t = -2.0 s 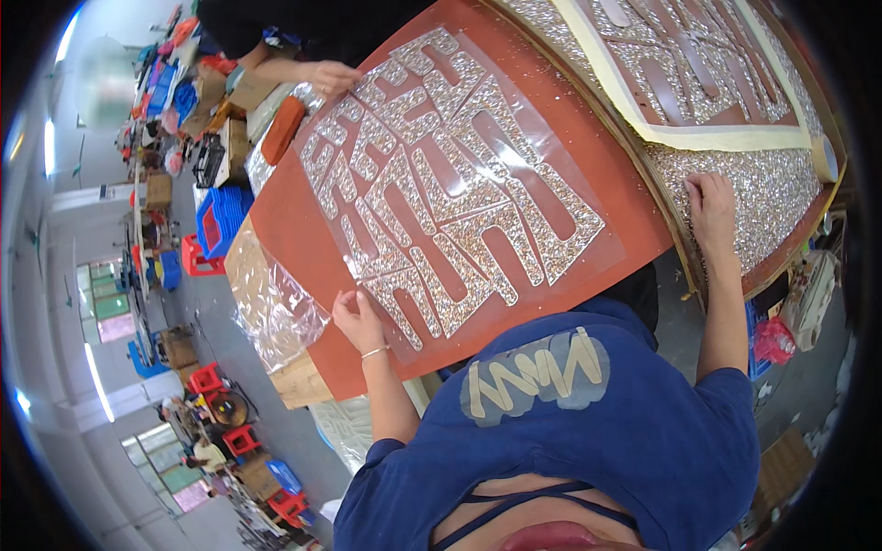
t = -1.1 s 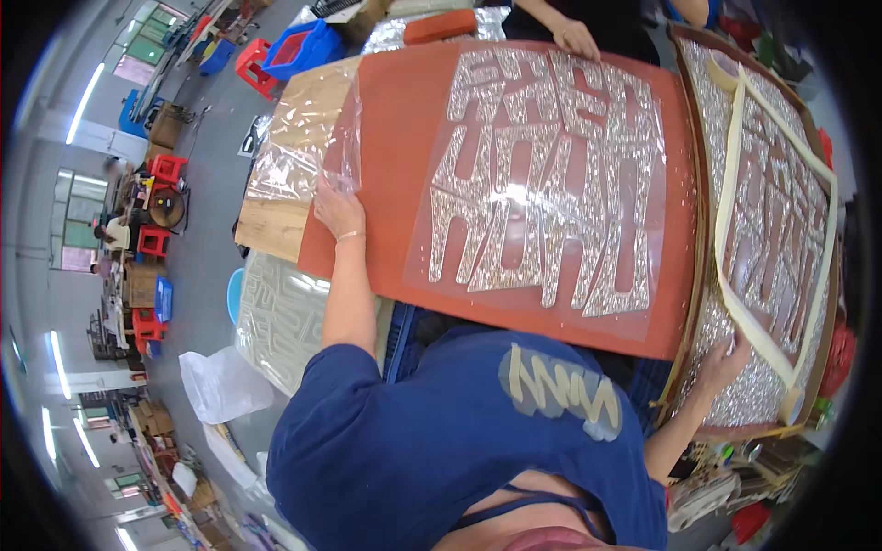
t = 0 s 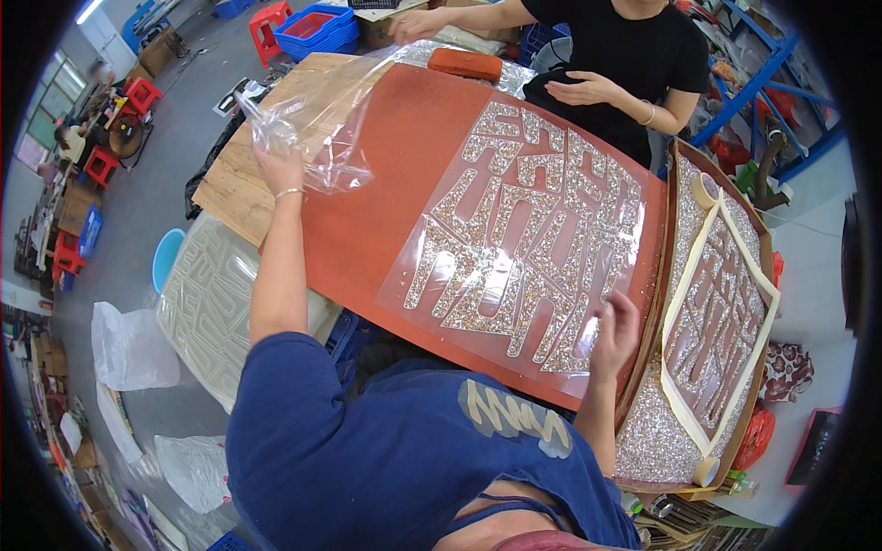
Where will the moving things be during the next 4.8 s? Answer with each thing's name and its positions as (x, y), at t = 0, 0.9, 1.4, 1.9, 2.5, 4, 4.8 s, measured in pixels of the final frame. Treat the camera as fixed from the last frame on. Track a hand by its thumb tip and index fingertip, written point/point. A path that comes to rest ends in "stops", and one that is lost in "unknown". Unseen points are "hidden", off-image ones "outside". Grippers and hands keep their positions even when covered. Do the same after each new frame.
clear plastic film: (320, 127) (563, 175) (560, 191) (576, 237) (610, 242) (559, 264) (546, 257)
left hand: (294, 147)/(252, 141) (528, 131)/(484, 73) (460, 197)/(427, 141) (449, 254)/(441, 198) (456, 217)/(478, 206) (434, 282)/(432, 290) (407, 273)/(412, 287)
right hand: (607, 308)/(612, 294) (564, 284)/(576, 270) (589, 315)/(588, 308) (609, 347)/(607, 335) (629, 361)/(624, 354) (577, 386)/(597, 365) (589, 379)/(587, 376)

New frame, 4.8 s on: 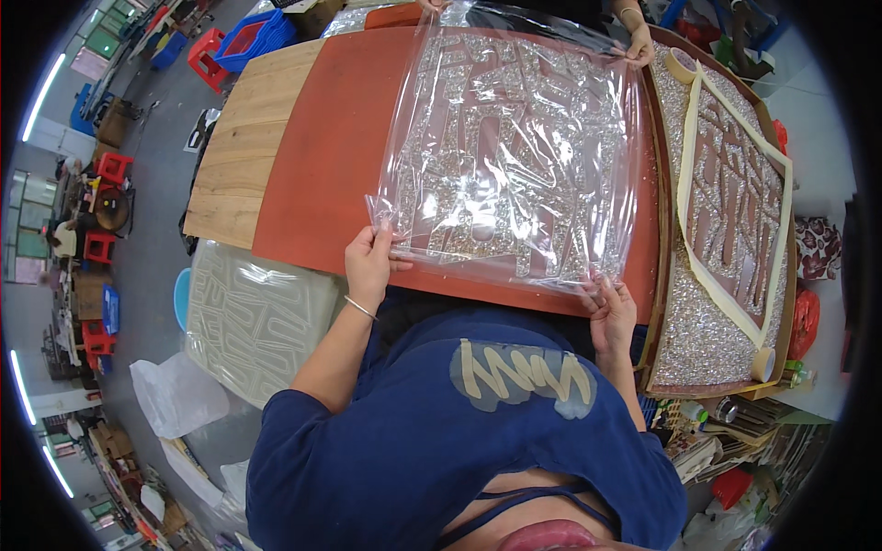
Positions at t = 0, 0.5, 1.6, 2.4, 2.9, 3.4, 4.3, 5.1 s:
clear plastic film: (507, 154) (514, 176) (509, 164) (519, 169) (512, 181) (515, 185) (511, 151) (511, 151)
left hand: (383, 223)/(394, 235) (389, 279)/(401, 272) (353, 211)/(364, 223) (369, 236)/(376, 240) (366, 247)/(359, 252) (373, 250)/(361, 254) (449, 251)/(425, 204) (443, 135)/(413, 112)
right hand: (610, 280)/(607, 278) (628, 322)/(629, 325) (642, 283)/(631, 278) (629, 310)/(624, 288) (616, 294)/(618, 284) (609, 297)/(613, 284) (526, 281)/(563, 242) (587, 161)/(620, 144)

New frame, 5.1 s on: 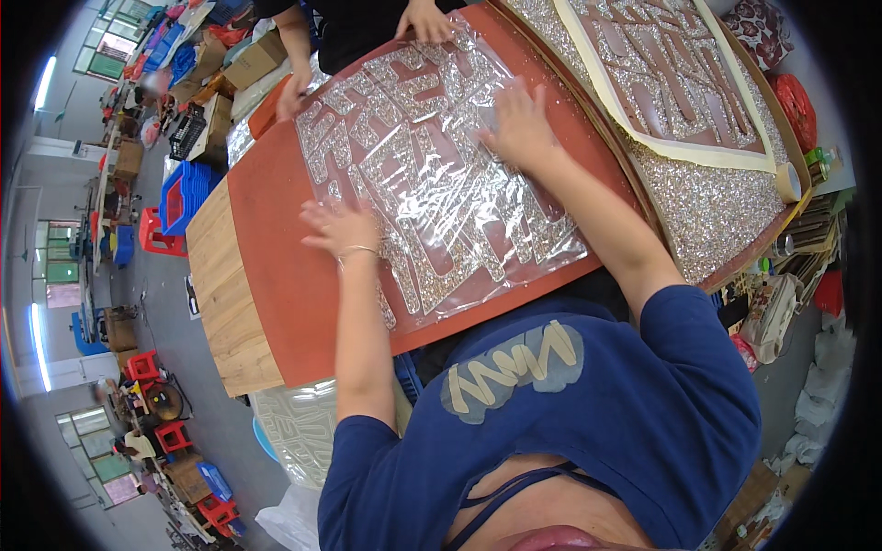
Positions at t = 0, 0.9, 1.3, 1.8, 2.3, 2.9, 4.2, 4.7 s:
clear sheet with white outline pattern: (303, 430) (303, 430) (303, 430) (303, 430) (328, 435) (328, 440) (376, 210) (413, 181)
left hand: (361, 199)/(326, 198) (398, 384)/(362, 390) (378, 380)/(348, 380) (378, 383)/(356, 374) (362, 387)/(361, 400) (302, 431)/(322, 442) (552, 265)/(544, 261) (583, 264)/(584, 241)
right hand: (495, 126)/(513, 87) (480, 256)/(461, 248) (478, 273)/(464, 271) unknown

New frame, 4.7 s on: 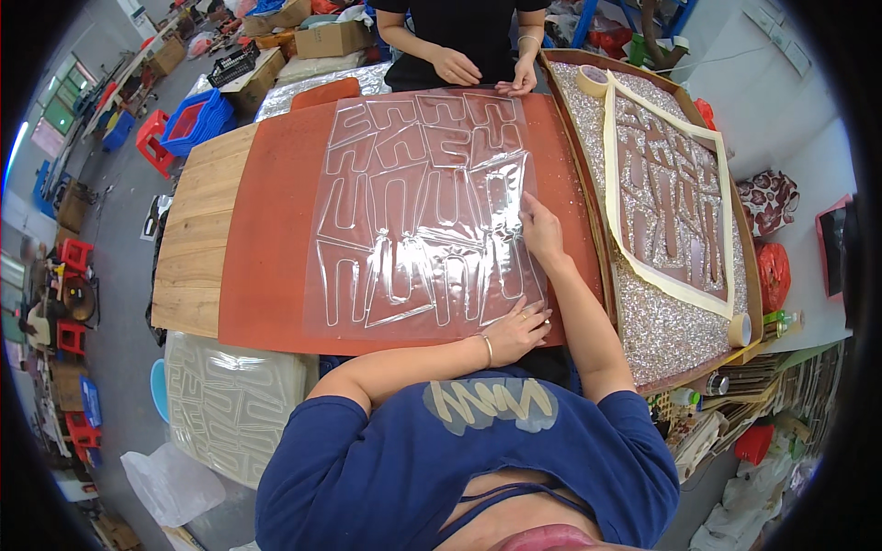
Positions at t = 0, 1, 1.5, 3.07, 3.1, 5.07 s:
left hand: (540, 342)/(548, 324) (387, 203)/(361, 188) unknown
right hand: (523, 214)/(526, 194) (462, 229)/(467, 197) (463, 181)/(469, 180) (486, 115)/(489, 108) (485, 116)/(487, 112) (478, 129)/(479, 130)

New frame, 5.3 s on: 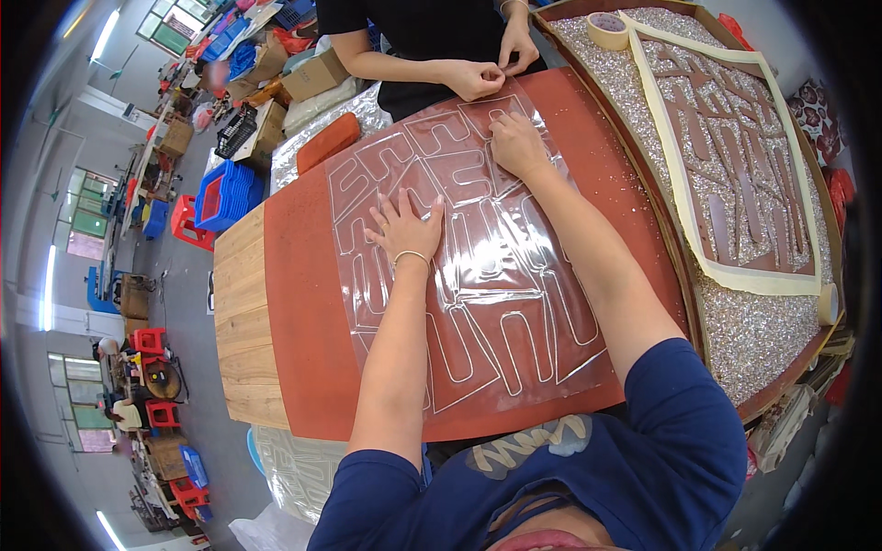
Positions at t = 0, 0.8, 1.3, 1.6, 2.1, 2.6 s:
right hand: (496, 136)/(496, 135) (492, 133)/(493, 132) (504, 126)/(506, 116) (491, 133)/(491, 128) (500, 134)/(500, 127) (496, 127)/(498, 122)

